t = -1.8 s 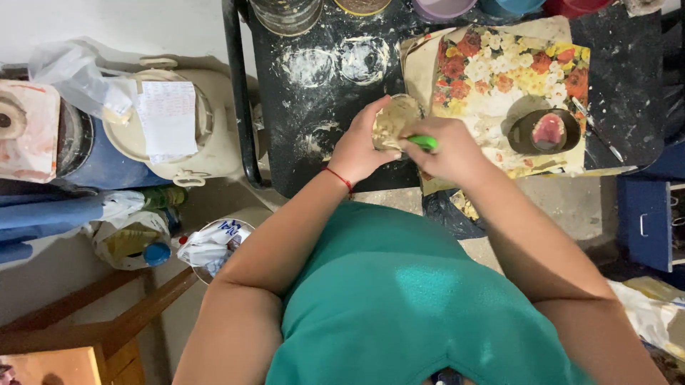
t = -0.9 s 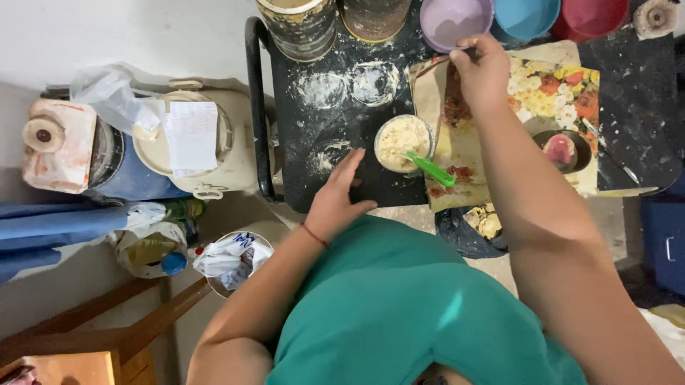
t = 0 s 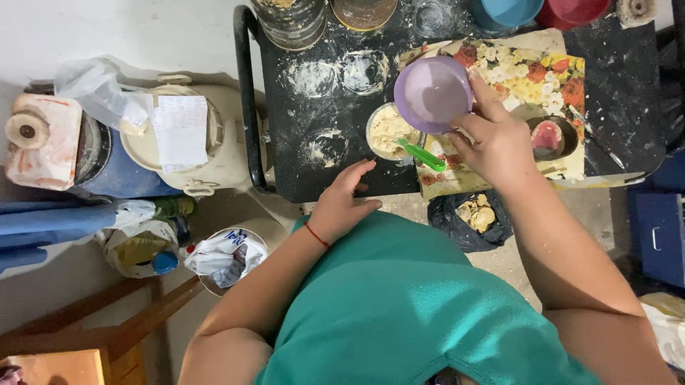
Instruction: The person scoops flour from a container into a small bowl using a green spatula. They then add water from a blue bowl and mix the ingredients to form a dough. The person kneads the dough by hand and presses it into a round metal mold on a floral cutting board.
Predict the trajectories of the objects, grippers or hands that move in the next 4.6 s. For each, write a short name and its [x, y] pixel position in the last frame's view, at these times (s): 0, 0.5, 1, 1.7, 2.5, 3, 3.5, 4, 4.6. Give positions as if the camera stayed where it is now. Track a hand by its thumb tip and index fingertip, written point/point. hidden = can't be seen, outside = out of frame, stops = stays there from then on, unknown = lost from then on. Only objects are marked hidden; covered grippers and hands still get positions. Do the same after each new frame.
small clear mixing bowl: [395, 133] [395, 133] [395, 133] [395, 133] [398, 128] [398, 129] [398, 129] [445, 165] [501, 163]
green spatula: [421, 154] [421, 154] [421, 154] [421, 154] [430, 141] [443, 122] [439, 108] [443, 157] [530, 141]
purple bowl: [433, 94] [429, 97] [432, 96] [444, 1] stops
left hand: [378, 204]/[374, 162] [379, 202]/[371, 163] [377, 200]/[368, 162] [363, 193]/[354, 157] [402, 159]/[385, 98] [403, 159]/[381, 97] [398, 166]/[379, 97] [419, 161]/[435, 126] [492, 154]/[502, 123]
right hand: [453, 134]/[453, 122] [455, 135]/[453, 128] [456, 132]/[453, 127] [435, 32]/[444, 25] [415, 143]/[410, 135] [423, 126]/[419, 123] [432, 107]/[428, 104] [475, 152]/[469, 149] [579, 136]/[562, 132]

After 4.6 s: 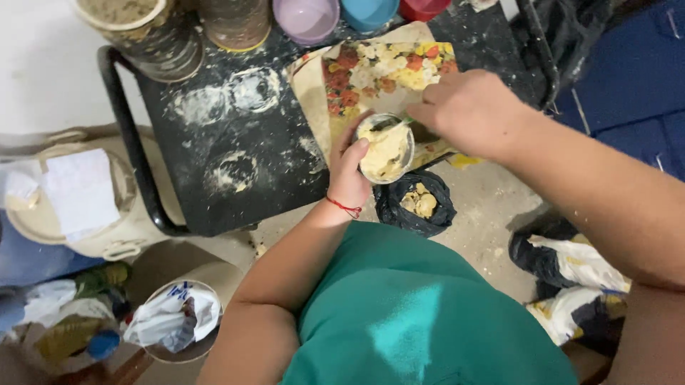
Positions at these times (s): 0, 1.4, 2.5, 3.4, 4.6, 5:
small clear mixing bowl: [384, 149] [403, 115] [426, 116] [442, 115] [457, 119] [460, 123]
green spatula: [404, 123] [420, 98] [442, 133] [452, 133] [482, 119] [481, 133]
left hand: [368, 141]/[374, 112] [378, 91]/[392, 83] [405, 95]/[417, 90] [423, 91]/[430, 89] [430, 93]/[444, 92] [438, 93]/[450, 90]
right hand: [436, 109]/[421, 109] [436, 102]/[446, 111] [482, 123]/[485, 132] [487, 124]/[500, 134] [510, 124]/[502, 116] [518, 141]/[513, 140]

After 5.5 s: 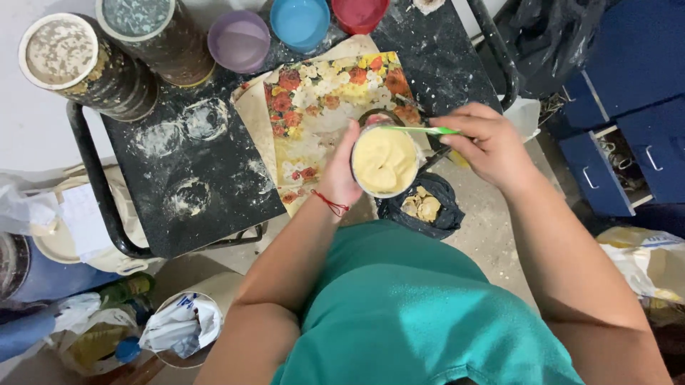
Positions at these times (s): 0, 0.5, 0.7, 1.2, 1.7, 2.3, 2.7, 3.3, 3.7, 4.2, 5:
small clear mixing bowl: [385, 159] [378, 153] [379, 157] [388, 163] [388, 149] [359, 131] [353, 135] [365, 131] [365, 125] stops
green spatula: [422, 129] [400, 122] [391, 159] [369, 140] [382, 119] [367, 117] [368, 149] [392, 125] [411, 123] [414, 116] [375, 102]
left hand: [352, 120]/[384, 120] [336, 119]/[374, 123] [341, 119]/[379, 124] [356, 123]/[392, 128] [364, 127]/[378, 120] [329, 120]/[339, 96] [324, 119]/[336, 102] [325, 114]/[349, 103] [331, 106]/[353, 100] [327, 106]/[359, 97] [340, 104]/[341, 88]
right hand: [440, 137]/[436, 120] [420, 142]/[416, 122] [401, 161]/[389, 149] [396, 113]/[379, 115] [412, 106]/[385, 99] [378, 111]/[398, 126] [390, 144]/[404, 153] [409, 128]/[396, 119] [430, 129]/[427, 121] [439, 119]/[430, 113] [396, 103]/[397, 95]

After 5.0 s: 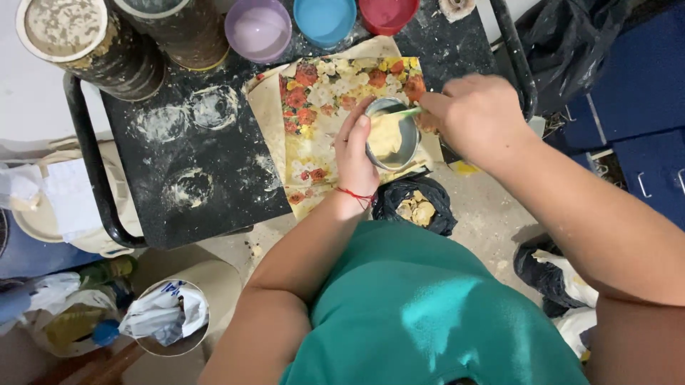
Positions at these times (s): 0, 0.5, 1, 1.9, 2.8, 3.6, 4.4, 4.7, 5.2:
small clear mixing bowl: [390, 135] [377, 122] [335, 124] [367, 123] [346, 121] [391, 138] [343, 115] [334, 117] [343, 123]
green spatula: [402, 114] [394, 153] [417, 135] [384, 156] [414, 133] [406, 114] [428, 129] [415, 132] [414, 132]
left hand: [368, 114]/[368, 96] [343, 109]/[352, 91] [295, 118]/[313, 106] [342, 114]/[345, 95] [302, 111]/[317, 97] [380, 126]/[380, 101] [301, 108]/[321, 91] [289, 114]/[307, 96] [302, 113]/[317, 96]
right hand: [425, 118]/[427, 110] [410, 158]/[415, 171] [428, 143]/[431, 137] [399, 168]/[402, 175] [436, 143]/[434, 133] [435, 124]/[428, 113] [435, 140]/[433, 143] [440, 138]/[429, 132] [440, 139]/[426, 130]

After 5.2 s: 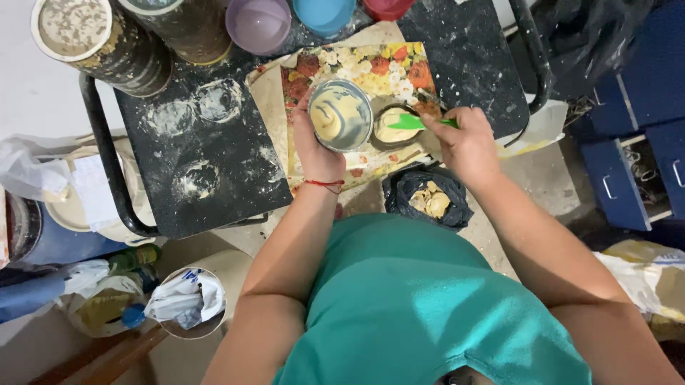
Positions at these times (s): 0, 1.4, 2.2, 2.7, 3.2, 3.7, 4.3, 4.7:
small clear mixing bowl: [339, 115] [402, 152] [398, 123] [409, 120] [402, 117] [397, 112] [403, 108] [395, 116]
left hand: [297, 107]/[313, 89] [403, 129]/[404, 114] [387, 107]/[393, 78] [377, 97]/[397, 71] [379, 99]/[385, 74] [375, 95]/[376, 76] [387, 91]/[387, 68] [379, 107]/[384, 77]
right hand: [442, 130]/[427, 121] [436, 110]/[423, 102] [449, 138]/[450, 128] [448, 152]/[442, 134] [441, 156]/[436, 143] [437, 145]/[433, 130] [442, 131]/[445, 126] [420, 158]/[422, 142]

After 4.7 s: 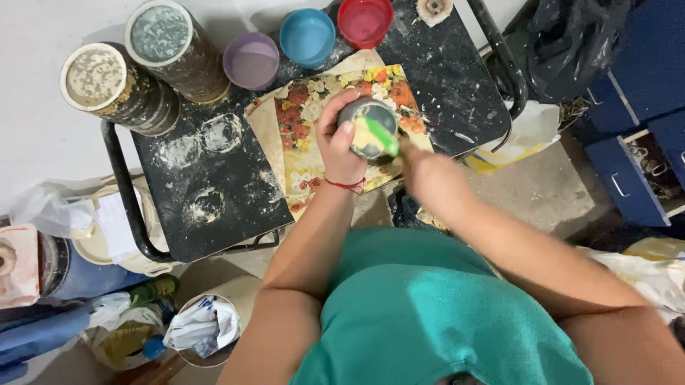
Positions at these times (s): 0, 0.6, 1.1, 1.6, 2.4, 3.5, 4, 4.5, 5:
small clear mixing bowl: [368, 128] [311, 127] [354, 139] [357, 142] [317, 156] [230, 169] [226, 161] stops
green spatula: [381, 136] [405, 121] [364, 135] [388, 131] [399, 139] [228, 132] [218, 159] stops
left hand: [353, 122]/[356, 96] [280, 119]/[289, 106] [319, 119]/[334, 112] [362, 138]/[349, 113] [291, 146]/[293, 134] [224, 190]/[214, 175] [244, 207]/[240, 200] [346, 155]/[336, 158] [361, 148]/[355, 149]
right hand: [397, 165]/[399, 150] [419, 143]/[411, 135] [400, 143]/[387, 130] [415, 156]/[408, 136] [421, 155]/[416, 141] [239, 149]/[241, 140] [281, 159]/[274, 156] [412, 134]/[419, 132] [404, 139]/[405, 137]

